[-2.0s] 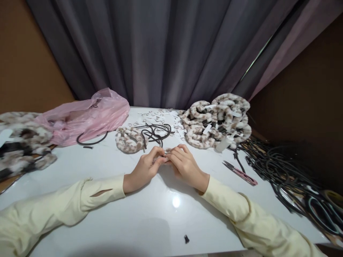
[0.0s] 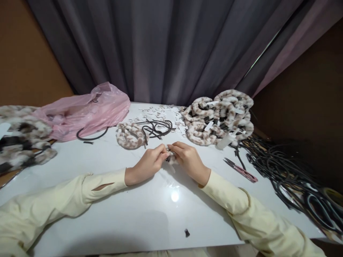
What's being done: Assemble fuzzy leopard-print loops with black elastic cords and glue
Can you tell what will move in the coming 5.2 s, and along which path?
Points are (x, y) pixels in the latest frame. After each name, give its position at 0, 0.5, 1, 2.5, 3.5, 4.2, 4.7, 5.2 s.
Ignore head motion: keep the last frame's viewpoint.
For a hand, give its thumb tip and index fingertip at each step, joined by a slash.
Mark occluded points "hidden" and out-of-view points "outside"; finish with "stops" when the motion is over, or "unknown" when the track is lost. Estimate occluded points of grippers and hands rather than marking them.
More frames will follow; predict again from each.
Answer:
fuzzy leopard-print loop with black cord: (170, 155) (171, 158) (169, 155) (164, 145) (167, 147) (172, 159) (172, 158) (161, 150)
left hand: (168, 153)/(164, 159) (171, 156)/(166, 163) (167, 150)/(163, 156) (170, 135)/(165, 139) (166, 144)/(168, 149) (172, 151)/(170, 158) (172, 154)/(174, 157) (165, 139)/(160, 145)
right hand: (175, 151)/(166, 149) (174, 151)/(166, 154) (169, 159)/(168, 153) (166, 151)/(162, 146) (168, 153)/(169, 163) (171, 150)/(172, 155) (170, 147)/(174, 153) (168, 156)/(164, 155)

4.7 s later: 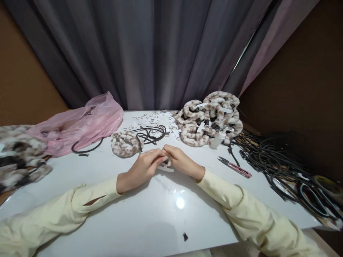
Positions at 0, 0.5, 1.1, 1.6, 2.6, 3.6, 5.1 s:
fuzzy leopard-print loop with black cord: (165, 161) (155, 155) (160, 155) (163, 158) (158, 152) stops
left hand: (165, 157)/(167, 161) (158, 144)/(154, 151) (160, 145)/(160, 145) (161, 149)/(162, 153) (161, 140)/(157, 145) (159, 146)/(156, 149) (158, 147)/(156, 149)
right hand: (164, 151)/(167, 157) (161, 160)/(158, 160) (160, 155)/(163, 165) (172, 159)/(167, 160) (170, 157)/(165, 152) (167, 160)/(162, 153) (167, 159)/(161, 146)

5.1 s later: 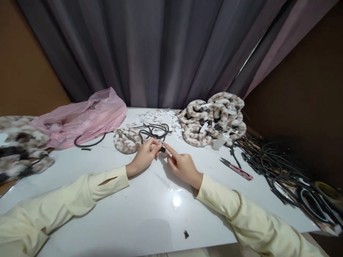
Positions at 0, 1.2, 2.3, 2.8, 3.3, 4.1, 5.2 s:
fuzzy leopard-print loop with black cord: (161, 151) (160, 155) (163, 153) (168, 158) (169, 158) (171, 161) (174, 159)
left hand: (161, 145)/(159, 147) (165, 145)/(161, 145) (164, 149)/(164, 154) (167, 150)/(166, 157) (167, 156)/(165, 157) (169, 154)/(168, 156) (169, 155)/(167, 159)
right hand: (170, 157)/(163, 144) (163, 156)/(161, 155) (164, 155)/(164, 166) (175, 156)/(169, 157) (173, 153)/(173, 159) (171, 147)/(172, 153) (172, 146)/(174, 152)

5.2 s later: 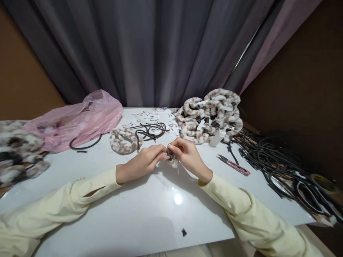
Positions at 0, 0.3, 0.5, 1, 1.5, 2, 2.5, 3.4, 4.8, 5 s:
fuzzy leopard-print loop with black cord: (170, 158) (169, 159) (165, 164) (160, 168) (162, 175) (163, 163) (167, 153) (163, 161) (168, 157) (167, 156)
left hand: (165, 154)/(164, 158) (165, 158)/(165, 162) (166, 168)/(166, 173) (163, 180)/(162, 188) (165, 188)/(161, 196) (162, 174)/(163, 180) (171, 158)/(170, 168) (166, 159)/(169, 163) (165, 162)/(174, 164) (168, 161)/(173, 159)
right hand: (168, 145)/(170, 151) (167, 149)/(171, 153) (165, 160)/(170, 160) (165, 169)/(169, 167) (171, 179)/(170, 182) (170, 168)/(171, 171) (175, 165)/(168, 161) (172, 163)/(171, 159) (178, 170)/(173, 164) (177, 165)/(173, 160)

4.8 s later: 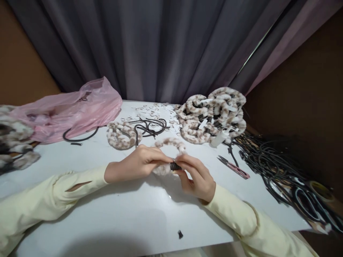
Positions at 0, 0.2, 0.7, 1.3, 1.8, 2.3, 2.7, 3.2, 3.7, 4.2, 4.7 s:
fuzzy leopard-print loop with black cord: (168, 156) (168, 155) (167, 160) (167, 162) (167, 166) (168, 162) (167, 162) (168, 159) (167, 162) (161, 165) (165, 163)
left hand: (165, 161)/(174, 163) (169, 160)/(174, 158) (168, 157)/(174, 159) (169, 159)/(174, 163) (168, 161)/(168, 169) (167, 159)/(166, 167) (168, 158)/(167, 167) (168, 155)/(164, 165) (171, 156)/(166, 167) (170, 155)/(164, 165) (169, 159)/(167, 167)
right hand: (178, 170)/(174, 164) (177, 164)/(174, 159) (172, 162)/(169, 155) (173, 164)/(170, 161) (177, 164)/(170, 164) (176, 162)/(167, 159) (177, 163)/(167, 157) (174, 164)/(171, 155) (174, 162)/(170, 161) (178, 164)/(172, 168) (180, 163)/(171, 167)

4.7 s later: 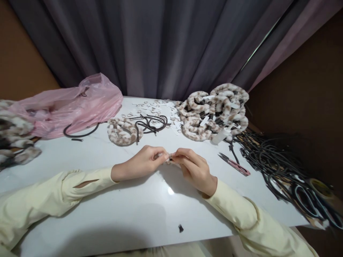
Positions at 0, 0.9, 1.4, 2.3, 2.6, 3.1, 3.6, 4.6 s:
fuzzy leopard-print loop with black cord: (167, 159) (161, 152) (167, 146) (160, 152) (161, 153) (160, 152) (160, 151) (158, 150)
small translucent glue bottle: (218, 137) (218, 137) (218, 137) (218, 137) (218, 137) (218, 137) (218, 137) (201, 158)
left hand: (170, 155)/(168, 164) (164, 166)/(160, 167) (176, 156)/(172, 160) (179, 151)/(175, 155) (180, 149)/(175, 157) (177, 148)/(175, 155) (178, 146)/(174, 152) (178, 147)/(172, 153)
right hand: (181, 160)/(172, 163) (169, 162)/(166, 158) (179, 154)/(173, 155) (177, 153)/(179, 154) (177, 155)/(177, 159) (177, 159)/(178, 163) (192, 155)/(191, 156) (200, 165)/(200, 157)

